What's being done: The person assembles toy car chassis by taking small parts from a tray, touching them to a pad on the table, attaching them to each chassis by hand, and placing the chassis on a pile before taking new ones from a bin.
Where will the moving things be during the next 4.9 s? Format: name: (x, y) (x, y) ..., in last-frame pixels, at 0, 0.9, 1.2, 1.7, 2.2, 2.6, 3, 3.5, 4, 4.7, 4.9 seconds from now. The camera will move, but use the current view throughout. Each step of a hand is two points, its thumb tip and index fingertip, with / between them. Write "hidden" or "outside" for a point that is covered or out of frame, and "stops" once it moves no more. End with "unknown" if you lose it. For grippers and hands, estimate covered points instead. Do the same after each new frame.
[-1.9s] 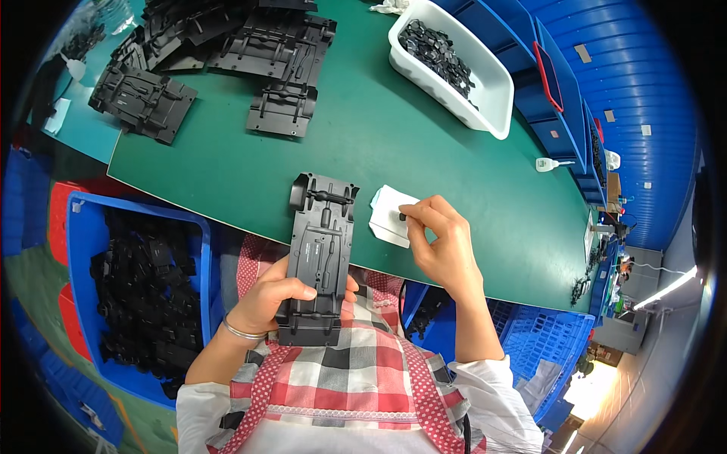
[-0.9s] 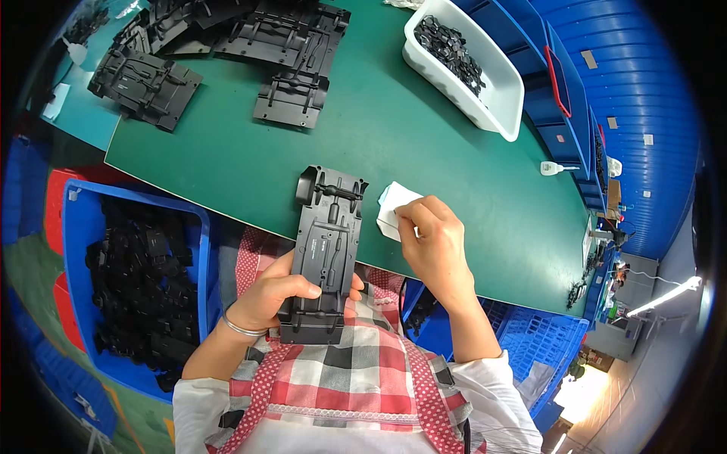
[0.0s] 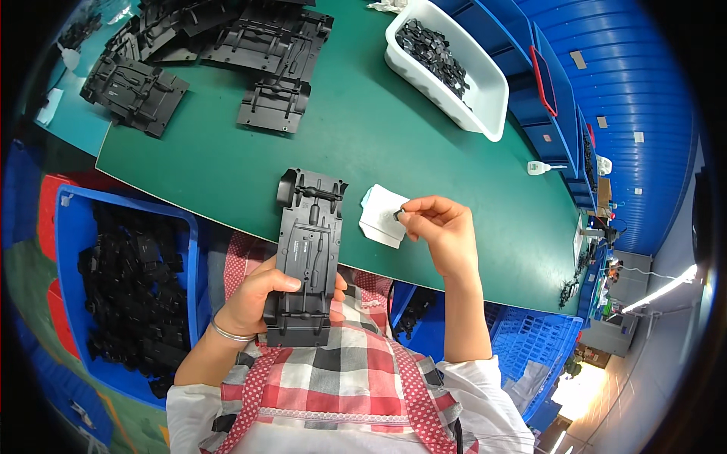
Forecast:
small black plastic part: (399, 215) (410, 213) (413, 214) (394, 211) (410, 211) (405, 210) (389, 211) (349, 220) (345, 222) hidden hidden
left hand: (293, 283)/(332, 261) (294, 283)/(332, 266) (298, 282)/(337, 265) (300, 284)/(336, 265) (289, 273)/(335, 269) (291, 259)/(337, 269) (293, 258)/(336, 269) (293, 259)/(336, 272) (292, 259)/(336, 270) (288, 257)/(336, 271) (284, 257)/(332, 267)
right hand: (403, 215)/(402, 209) (415, 213)/(415, 206) (418, 216)/(418, 210) (403, 218)/(400, 214) (414, 212)/(413, 205) (411, 211)/(409, 204) (396, 215)/(395, 209) (361, 226)/(357, 217) (357, 226)/(354, 220) (372, 207)/(374, 193) (461, 81)/(463, 78)

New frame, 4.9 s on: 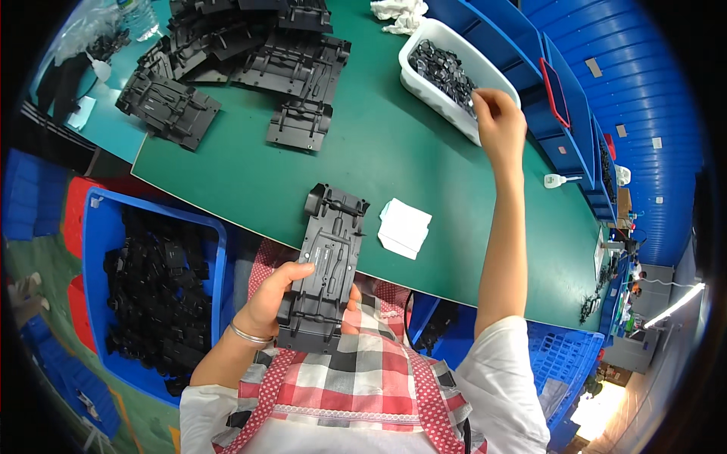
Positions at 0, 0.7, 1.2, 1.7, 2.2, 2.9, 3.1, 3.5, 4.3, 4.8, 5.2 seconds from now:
small black plastic part: hidden (474, 86) (414, 226) hidden hidden (423, 221) (423, 223) (404, 226) (331, 221) hidden hidden
left hand: (308, 263)/(352, 275) (303, 264)/(347, 276) (313, 267)/(354, 279) (315, 268)/(355, 284) (317, 271)/(355, 281) (317, 272)/(353, 279) (318, 272)/(354, 279) (318, 271)/(354, 278) (325, 272)/(352, 273) stops
right hand: (472, 99)/(474, 96) (480, 93)/(477, 85) (425, 230)/(423, 224) (416, 229)/(413, 226) (413, 235)/(408, 228) (429, 220)/(428, 217) (428, 223)/(425, 220) (411, 229)/(409, 224) (346, 225)/(338, 217) (346, 236)/(336, 222) (344, 231)/(336, 223)

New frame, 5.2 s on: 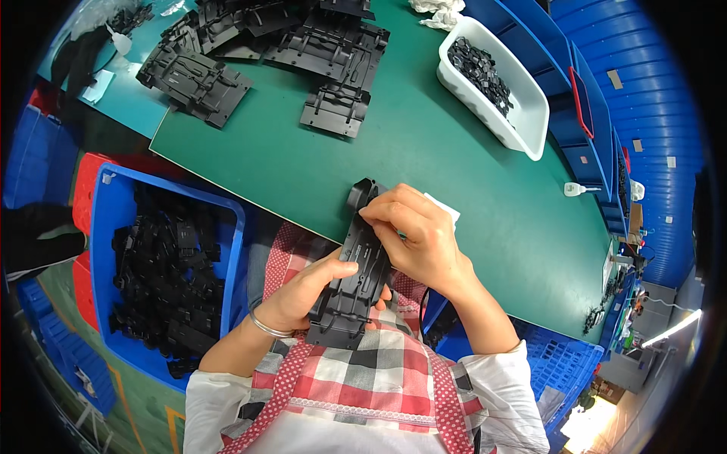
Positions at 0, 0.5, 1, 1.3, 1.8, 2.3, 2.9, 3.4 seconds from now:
black toy car chassis: (357, 263) (359, 261) (282, 22) outside stops
black toy car chassis: hidden hidden hidden hidden hidden hidden (147, 229) (454, 179)
left hand: (355, 262)/(379, 263) (351, 256)/(381, 264) (257, 3)/(264, 5) outside (118, 208)/(113, 208) (211, 241)/(206, 240) (158, 225)/(119, 209) (432, 225)/(475, 151)
right hand: (375, 222)/(369, 213) (387, 206)/(381, 194) (560, 138)/(567, 152) (564, 99)/(596, 109) (570, 95)/(583, 96) (587, 97)/(604, 100) (490, 145)/(498, 126) (484, 238)/(489, 187)

